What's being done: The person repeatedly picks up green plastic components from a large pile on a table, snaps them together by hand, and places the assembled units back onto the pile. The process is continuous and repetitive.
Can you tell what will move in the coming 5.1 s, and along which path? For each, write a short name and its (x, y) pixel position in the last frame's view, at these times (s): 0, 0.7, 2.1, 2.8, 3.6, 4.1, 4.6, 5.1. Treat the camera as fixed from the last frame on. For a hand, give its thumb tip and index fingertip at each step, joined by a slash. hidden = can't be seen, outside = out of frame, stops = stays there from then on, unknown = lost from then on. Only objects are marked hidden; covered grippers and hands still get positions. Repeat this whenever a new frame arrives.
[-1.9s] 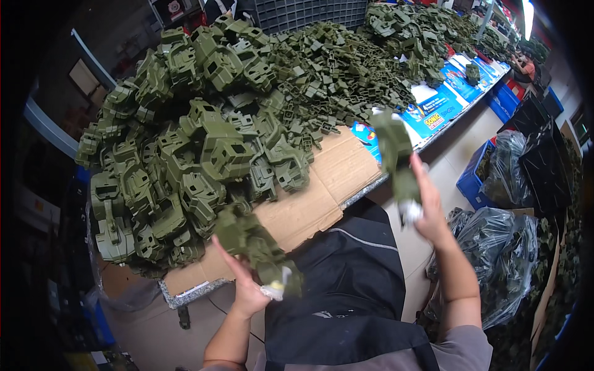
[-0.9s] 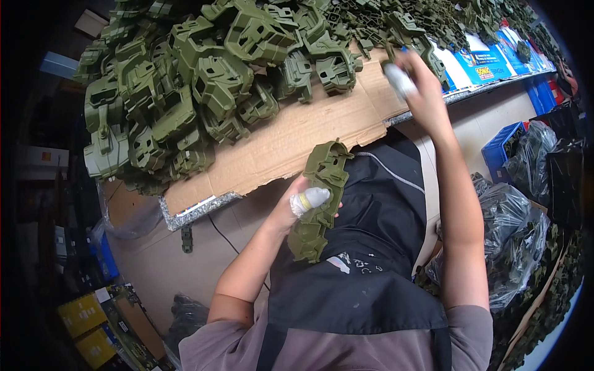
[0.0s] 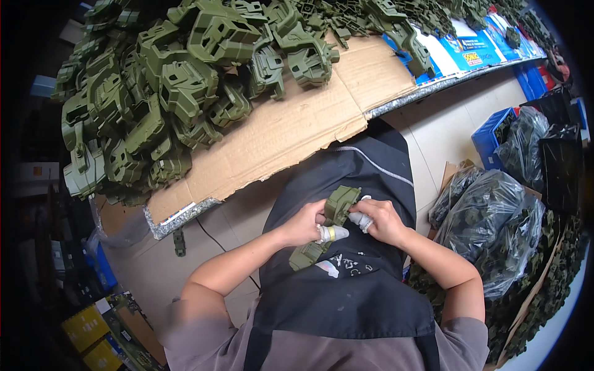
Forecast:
green plastic toy vehicle half shell: (325, 227) (326, 218) (331, 226) (331, 224) (288, 160) (325, 221) (312, 253) (313, 252)
green plastic toy vehicle half shell: (408, 42) (408, 42) hidden hidden (328, 136) (294, 191) (314, 243) (319, 241)
small green plastic insert: (349, 210) (336, 189) (343, 196) (344, 194) hidden hidden hidden hidden
small green plastic insert: hidden (362, 76) (338, 244) (334, 245) hidden hidden hidden hidden
left hand: (339, 235)/(345, 209) (322, 210)/(331, 193) (329, 209)/(337, 203) (327, 208)/(332, 201) (289, 174)/(281, 146) (313, 212)/(297, 174) (317, 252)/(345, 219) (313, 246)/(334, 221)
right hand: (362, 218)/(352, 207) (363, 89)/(375, 77) (359, 256)/(345, 251) (354, 253)/(342, 250) (354, 188)/(368, 131) (346, 236)/(335, 198) (361, 251)/(345, 225) (355, 250)/(339, 223)

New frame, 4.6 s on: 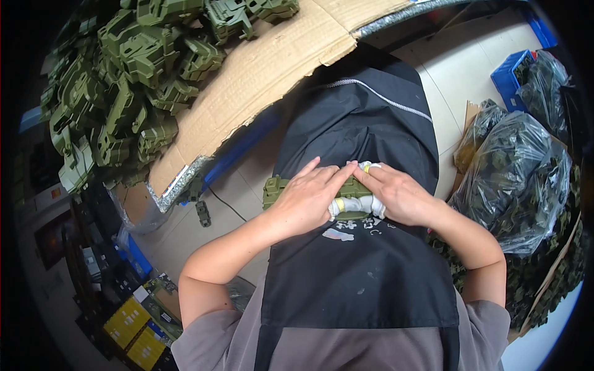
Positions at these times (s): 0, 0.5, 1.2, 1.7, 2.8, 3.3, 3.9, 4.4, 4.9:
green plastic toy vehicle half shell: (320, 202) (323, 201) (324, 170) (329, 178) (384, 138) hidden hidden hidden hidden
green plastic toy vehicle half shell: (320, 190) (327, 188) (324, 182) (325, 184) (384, 159) hidden hidden hidden hidden
green plastic toy vehicle half shell: hidden hidden hidden hidden hidden hidden hidden (65, 165) (229, 200)
green plastic toy vehicle half shell: hidden hidden hidden hidden hidden hidden hidden (51, 172) (128, 243)
left hand: (326, 200)/(353, 159) (322, 194)/(342, 163) (307, 204)/(291, 154) (310, 204)/(306, 164) (340, 178)/(301, 93) (254, 103)/(185, 54) (74, 116)/(36, 116) (77, 168)/(55, 169) (236, 253)/(156, 159)
right hand: (378, 197)/(355, 167) (371, 196)/(349, 165) (369, 174)/(356, 135) (336, 184)/(297, 152) (427, 177)/(437, 132) unknown

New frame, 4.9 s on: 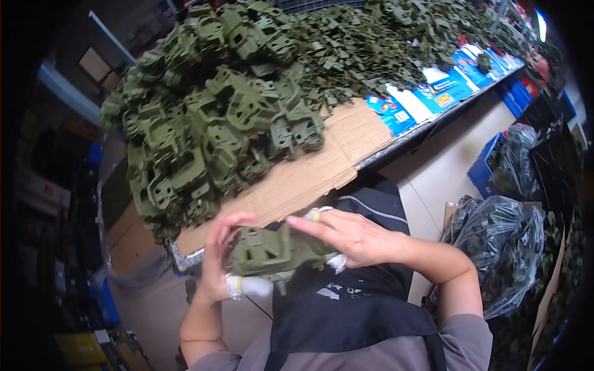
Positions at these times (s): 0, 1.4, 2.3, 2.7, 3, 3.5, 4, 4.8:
green plastic toy vehicle half shell: (277, 262) (317, 253) (329, 252) (329, 249) (326, 253) (328, 261) (331, 264) (311, 231)
green plastic toy vehicle half shell: (278, 247) (368, 104) (368, 104) (368, 104) (368, 104) hidden hidden (377, 92)
small green plastic insert: hidden (344, 225) (349, 233) (345, 227) (338, 229) (337, 235) (340, 237) (331, 252)
small green plastic insert: hidden hidden hidden hidden (324, 98) (344, 275) (338, 279) (314, 194)
left hand: (273, 296)/(241, 225) (327, 255)/(331, 228) (343, 263)/(341, 226) (339, 250)/(342, 229) (322, 248)/(333, 237) (324, 249)/(332, 245) (326, 249)/(332, 243) (311, 235)/(310, 212)
right hand: (334, 249)/(295, 213) (364, 242)/(355, 230) (365, 242)/(352, 233) (373, 231)/(352, 222) (339, 104)/(326, 97) (352, 283)/(353, 272) (353, 287)/(348, 284) (393, 119)/(392, 88)

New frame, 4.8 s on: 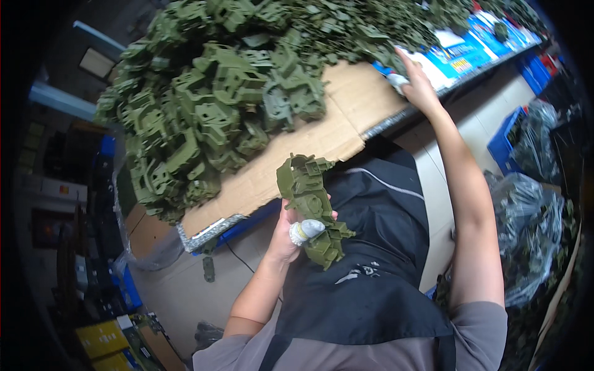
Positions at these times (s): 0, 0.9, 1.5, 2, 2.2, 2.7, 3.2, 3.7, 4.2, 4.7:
green plastic toy vehicle half shell: (314, 209) (322, 237) (327, 266) (340, 247) (333, 242) (341, 242) (340, 237) (358, 223) (364, 209) outside
green plastic toy vehicle half shell: (382, 54) (304, 212) (331, 252) (341, 249) (330, 245) (335, 243) (331, 240) (362, 226) (376, 222) outside
left hand: (312, 213)/(313, 188) (306, 234)/(284, 200) (328, 264)/(349, 233) (323, 267)/(327, 217) (312, 267)/(304, 226) (318, 269)/(311, 231) (318, 259)/(323, 225) (355, 243)/(359, 204) (331, 239)/(314, 181) (284, 182)/(251, 130)
right hand: (403, 84)/(400, 50) (346, 251)/(338, 216) (375, 265)/(355, 240) (367, 261)/(358, 234) (370, 248)/(360, 220) (322, 257)/(314, 223) (342, 244)/(320, 215) (381, 232)/(363, 195) (402, 233)/(402, 194) outside

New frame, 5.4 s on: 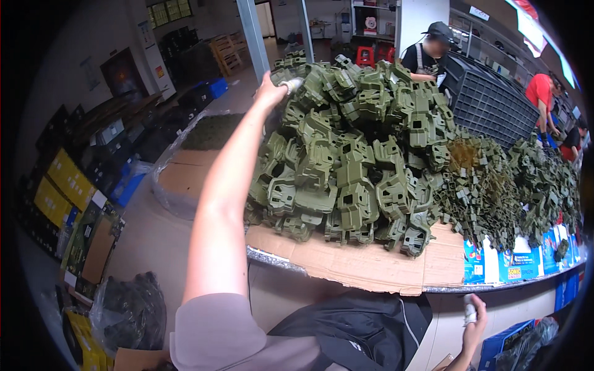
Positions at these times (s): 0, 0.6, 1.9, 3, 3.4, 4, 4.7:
green plastic toy vehicle half shell: (288, 74) (418, 261) (370, 300) (366, 320) (357, 334) (357, 335) (347, 332)
green plastic toy vehicle half shell: (293, 69) (408, 262) (443, 249) (450, 250) stops
small green plastic insert: hidden hidden hidden (395, 315) (386, 330) (387, 330) (369, 318)
left hand: (285, 84)/(263, 69) (361, 302)/(381, 314) (356, 312)/(377, 296) (370, 334)/(388, 307) (361, 344)/(381, 324) (369, 338)/(382, 324) (349, 324)/(359, 323)
right hand: (470, 310)/(472, 296) (412, 288)/(401, 267) (454, 271)/(465, 247) (397, 338)/(398, 325) (389, 348)/(389, 336) (396, 345)/(392, 331) (440, 290)/(444, 278)

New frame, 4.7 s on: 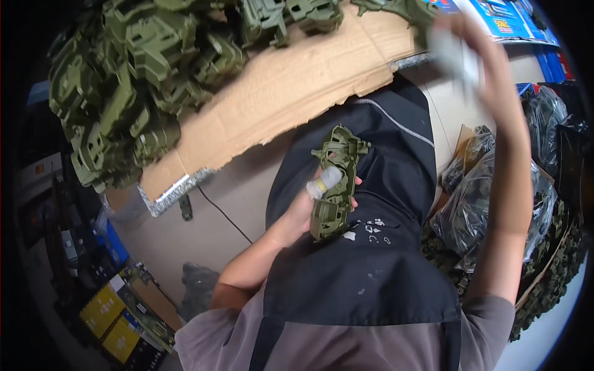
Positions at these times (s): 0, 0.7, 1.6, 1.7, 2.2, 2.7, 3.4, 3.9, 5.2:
green plastic toy vehicle half shell: (336, 184) (344, 188) (309, 139) (303, 132) (336, 181) (333, 214) (327, 213) (325, 211) (355, 183)
green plastic toy vehicle half shell: (394, 9) hidden (416, 6) (391, 60) (290, 145) (329, 199) (328, 201) (328, 201) (375, 154)
small green plastic insert: (350, 147) (361, 154) (345, 170) (343, 158) hidden hidden hidden hidden hidden
small green plastic insert: (429, 37) (352, 213) (314, 80) (302, 74) hidden hidden hidden hidden hidden
left hand: (329, 174)/(343, 159) (339, 172)/(348, 163) (325, 160)/(299, 100) (322, 153)/(287, 102) (325, 165)/(308, 129) (338, 219)/(374, 178) (325, 210)/(362, 179) (332, 211)/(363, 181) (349, 213)/(332, 133)
right hand: (428, 63)/(423, 42) (373, 228)/(363, 222) (452, 58)/(458, 18) (420, 126)/(440, 75) (379, 203)/(378, 144) (383, 224)/(370, 185) (373, 216)/(364, 186) (372, 211)/(358, 188) (390, 188)/(402, 115)

